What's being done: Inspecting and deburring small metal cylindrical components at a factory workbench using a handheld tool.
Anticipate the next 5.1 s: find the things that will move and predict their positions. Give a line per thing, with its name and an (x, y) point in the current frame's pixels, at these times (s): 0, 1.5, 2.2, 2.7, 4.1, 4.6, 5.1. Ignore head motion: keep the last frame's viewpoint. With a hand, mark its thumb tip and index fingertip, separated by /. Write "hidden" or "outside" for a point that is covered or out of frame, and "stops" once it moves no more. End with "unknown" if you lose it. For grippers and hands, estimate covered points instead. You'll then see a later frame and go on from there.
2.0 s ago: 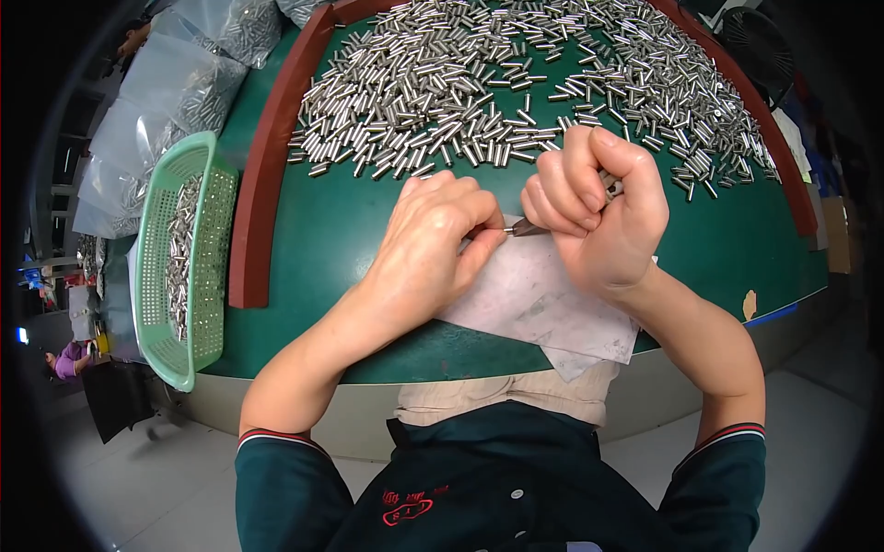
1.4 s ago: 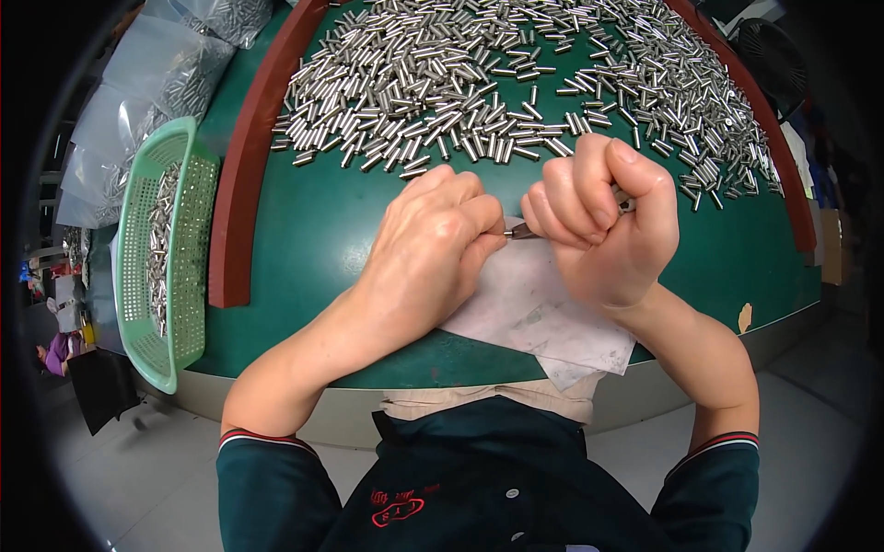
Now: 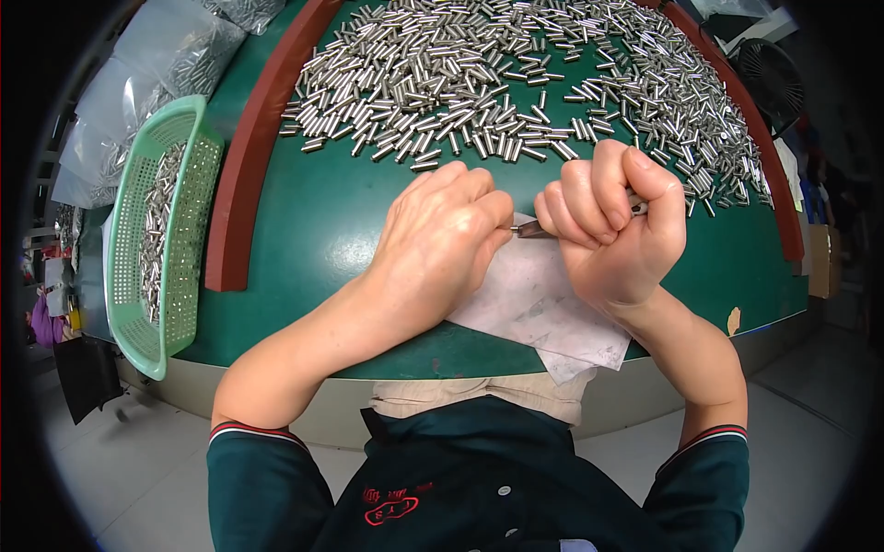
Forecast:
handheld metal deburring blade: (535, 230) (536, 226) (535, 229) (536, 228) (564, 227) (557, 233) (554, 235)
small steel cylinder: (514, 229) (493, 162) hidden hidden hidden hidden hidden
left hand: (495, 233)/(488, 228) (488, 155)/(510, 159) (467, 150)/(471, 134) (471, 156)/(458, 155) (472, 228)/(467, 213) stops
right hand: (629, 148)/(623, 218) (611, 136)/(614, 199) (610, 136)/(613, 200) (611, 128)/(614, 193) (624, 129)/(620, 198) (608, 133)/(603, 203) unknown

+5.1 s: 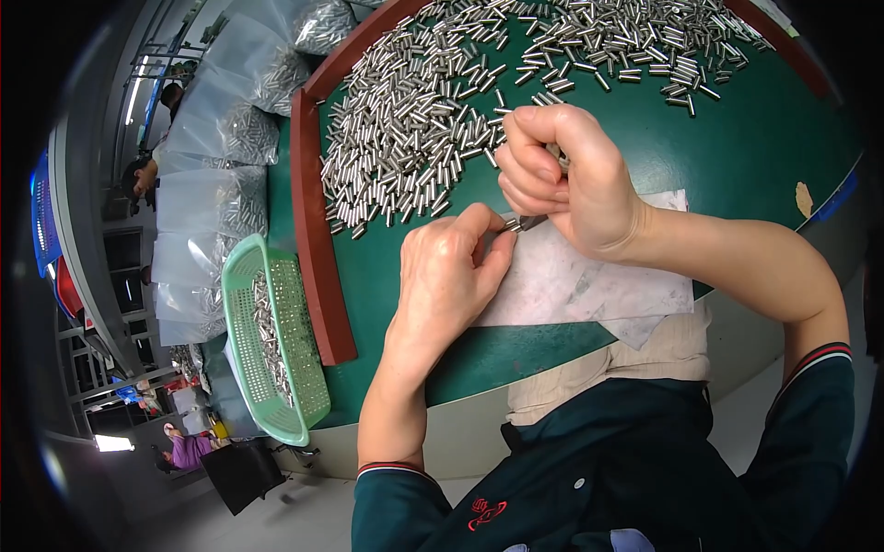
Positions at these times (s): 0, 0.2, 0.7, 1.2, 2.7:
handheld metal deburring blade: (533, 220) (533, 221) (533, 212) (532, 203) (538, 201)
small steel cylinder: (511, 224) (511, 224) hidden hidden (458, 178)
left hand: (499, 237)/(489, 232) (501, 239)/(486, 236) (504, 236)/(492, 237) (501, 229)/(490, 237) (440, 180)/(471, 175)

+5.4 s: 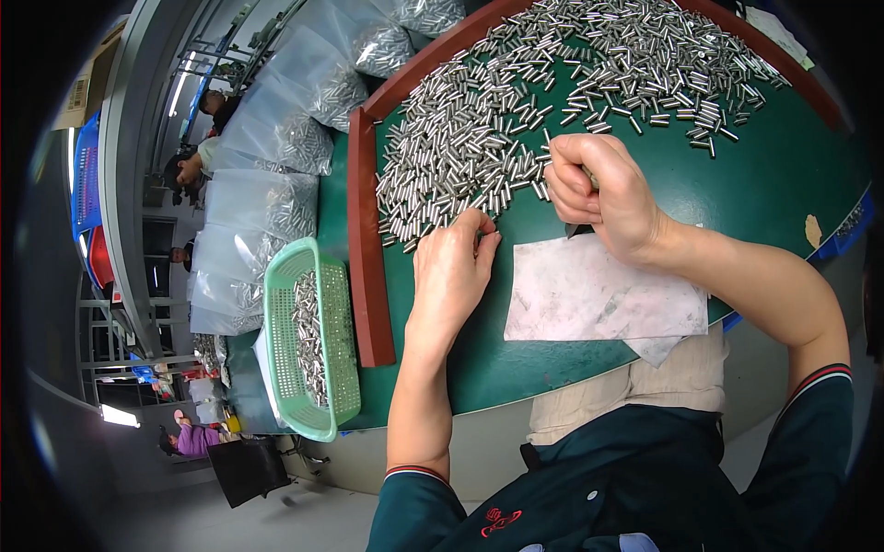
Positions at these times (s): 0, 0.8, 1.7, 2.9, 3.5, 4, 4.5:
handheld metal deburring blade: (577, 229) (580, 250) (578, 253) hidden (577, 247) hidden hidden
small steel cylinder: hidden (560, 257) (559, 260) (530, 226) (503, 244) hidden hidden
left hand: (489, 237)/(479, 237) (554, 266)/(539, 263) (551, 266)/(538, 267) (521, 221)/(532, 217) (479, 200)/(503, 224) (499, 222)/(483, 226) (540, 248)/(531, 248)
right hand: (557, 147)/(591, 187) (576, 138)/(602, 209) (575, 154)/(597, 216) unknown

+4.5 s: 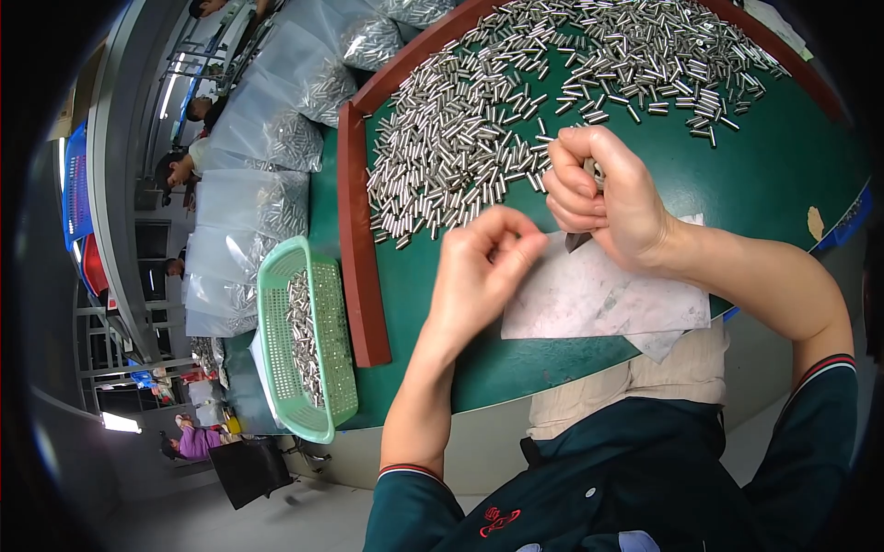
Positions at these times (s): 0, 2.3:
left hand: (536, 242)/(526, 242) (544, 263)/(534, 262)

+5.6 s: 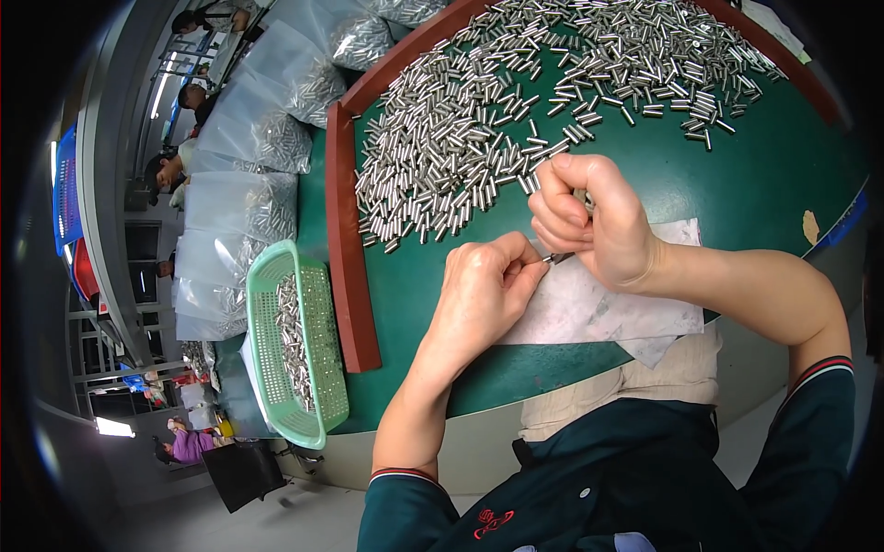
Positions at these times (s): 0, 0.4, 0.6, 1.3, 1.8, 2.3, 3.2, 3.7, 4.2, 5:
handheld metal deburring blade: (561, 257) (559, 257) (560, 248) (560, 252) (560, 254) (561, 236) stops
small steel cylinder: (547, 259) (544, 259) (543, 259) (543, 260) (545, 260) (538, 247) (507, 229) hidden hidden hidden
left hand: (533, 268)/(521, 272) (530, 268)/(519, 269) (530, 268)/(518, 270) (529, 269)/(519, 269) (532, 269)/(520, 272) (524, 250)/(516, 257) (520, 240)/(499, 226) (468, 209)/(475, 206) (451, 197)/(460, 201) (486, 208)/(474, 213)
right hand: (553, 162)/(584, 215) (549, 164)/(581, 216) (560, 143)/(592, 202) (561, 144)/(592, 203) (560, 150)/(591, 210) (573, 134)/(600, 199) (560, 139)/(592, 196) (560, 145)/(592, 196) (553, 140)/(589, 196) (553, 135)/(589, 190)

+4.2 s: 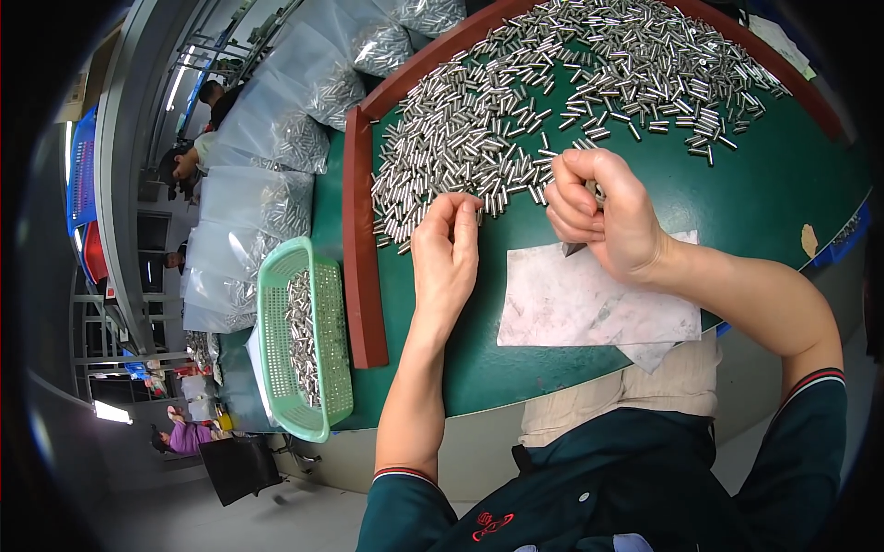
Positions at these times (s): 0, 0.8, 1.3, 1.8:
left hand: (465, 203)/(473, 208) (498, 216)/(486, 220) (533, 260)/(526, 258) (535, 260)/(527, 257)

